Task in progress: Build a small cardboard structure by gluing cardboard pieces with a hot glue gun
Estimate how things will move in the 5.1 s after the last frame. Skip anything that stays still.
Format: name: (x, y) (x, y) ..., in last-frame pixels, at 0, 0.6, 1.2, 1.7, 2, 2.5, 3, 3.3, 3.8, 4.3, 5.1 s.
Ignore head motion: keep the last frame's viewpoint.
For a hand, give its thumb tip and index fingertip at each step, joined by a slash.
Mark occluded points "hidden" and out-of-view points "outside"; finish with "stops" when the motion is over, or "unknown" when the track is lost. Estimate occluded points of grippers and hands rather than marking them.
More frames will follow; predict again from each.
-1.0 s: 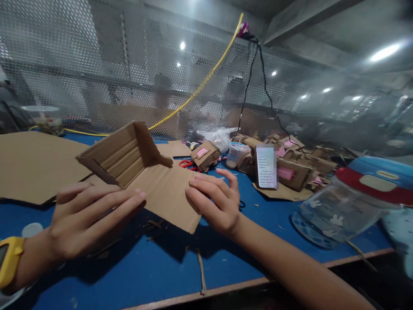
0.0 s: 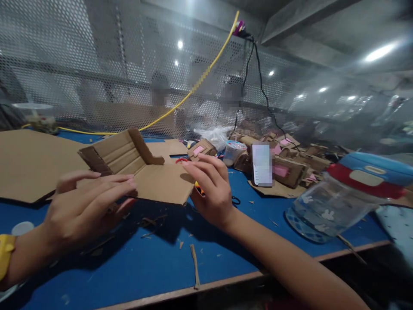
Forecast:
folded cardboard structure: (141, 171) (137, 169) (134, 170) (136, 171) (139, 172) (140, 172) (136, 172) (134, 172) (128, 168) (140, 179) (143, 185)
right hand: (190, 179)/(179, 167) (189, 180)/(194, 147) (185, 181)/(190, 149) (181, 188)/(175, 177) (180, 196)/(171, 177) (179, 198)/(170, 181) (171, 196)/(168, 178) (171, 196)/(169, 179) (171, 195)/(168, 178) (175, 193)/(180, 162) (189, 181)/(182, 167)

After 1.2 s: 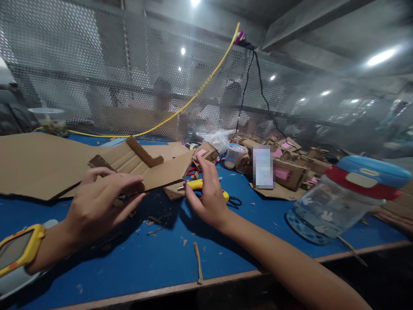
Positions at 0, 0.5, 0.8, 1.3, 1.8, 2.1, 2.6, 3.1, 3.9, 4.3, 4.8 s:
folded cardboard structure: (143, 170) (145, 171) (147, 172) (147, 172) (144, 172) (143, 172) (137, 168) (148, 178) (151, 184) (148, 180) (152, 176)
left hand: (140, 186)/(142, 184) (140, 188)/(143, 190) (143, 190)/(146, 191) (143, 192)/(145, 194) (141, 190)/(142, 195) (143, 191)/(142, 195) (140, 189)/(141, 196) (145, 199)/(148, 205) (146, 206)/(149, 210) (141, 203)/(153, 206) (143, 189)/(148, 184)
right hand: (189, 182)/(195, 151) (185, 188)/(180, 177) (184, 195)/(176, 178) (184, 197)/(175, 181) (176, 195)/(174, 178) (176, 195)/(174, 179) (176, 194)/(174, 178) (180, 192)/(186, 163) (193, 181)/(186, 168) (198, 178)/(190, 167) (200, 176)/(194, 168)

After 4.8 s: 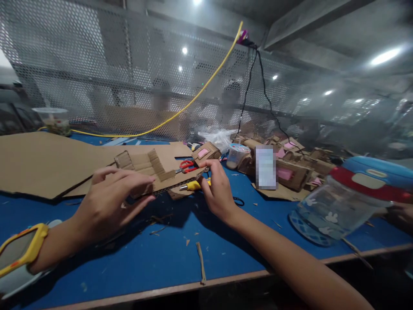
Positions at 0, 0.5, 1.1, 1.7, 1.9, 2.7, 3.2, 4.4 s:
folded cardboard structure: (155, 176) (156, 185) (155, 187) (155, 185) stops
left hand: (146, 188)/(151, 184) (151, 198)/(157, 188) (148, 196)/(147, 201) (143, 188)/(141, 197) (144, 186)/(142, 189) (144, 179)/(145, 183) (147, 178)/(145, 176) (141, 178)/(148, 171)
right hand: (202, 176)/(197, 168) (199, 177)/(192, 171) (197, 178)/(190, 174) (194, 179)/(189, 179) (192, 178)/(188, 179) (191, 179)/(191, 182) (191, 178)/(191, 182) (188, 181)/(187, 182)

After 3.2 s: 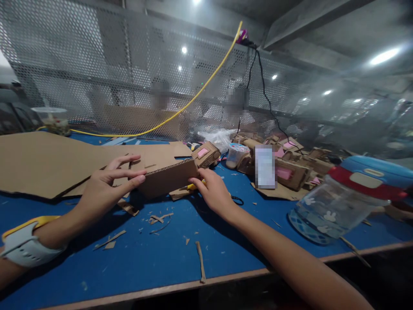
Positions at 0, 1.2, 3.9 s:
folded cardboard structure: (154, 181) (153, 183) (144, 204)
right hand: (190, 178)/(191, 182) (188, 180)/(187, 182) (194, 185)/(190, 193)

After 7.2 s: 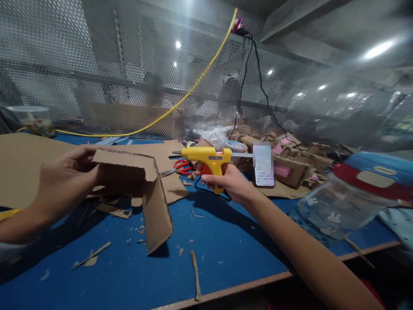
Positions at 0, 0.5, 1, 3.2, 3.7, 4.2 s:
folded cardboard structure: (139, 183) (154, 176) (150, 176) (141, 175) (157, 161) (156, 160)
yellow hot glue gun: (209, 159) (209, 162) (210, 164) (222, 172) (194, 190) (197, 187)
left hand: (110, 163)/(111, 154) (141, 140)/(143, 140) (125, 140)/(130, 140) (119, 146)/(107, 150) (130, 157)/(133, 157) (128, 157)/(130, 157)
right hand: (197, 180)/(197, 171) (193, 177)/(193, 170) (193, 177)/(194, 168) (211, 166)/(214, 176) (193, 188)/(196, 193) (196, 184)/(200, 192)

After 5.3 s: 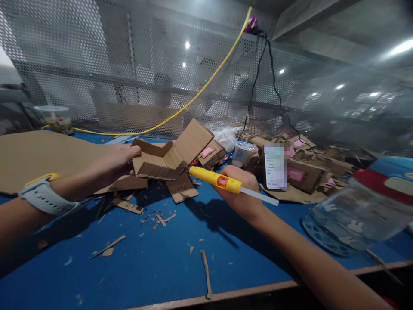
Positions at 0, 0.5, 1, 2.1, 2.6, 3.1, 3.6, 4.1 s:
folded cardboard structure: hidden (171, 158) (171, 156) (184, 161) (187, 167) (187, 165) (185, 161) (182, 156)
yellow hot glue gun: (216, 179) (214, 177) (212, 178) (203, 186) (200, 187) (201, 188) (205, 185) (210, 181)
right hand: (214, 178)/(220, 186) (214, 177)/(222, 185) (217, 177)/(219, 182) (205, 186)/(205, 189) (207, 186)/(207, 189) (208, 184)/(208, 189) (213, 180)/(213, 187) (219, 178)/(218, 185)

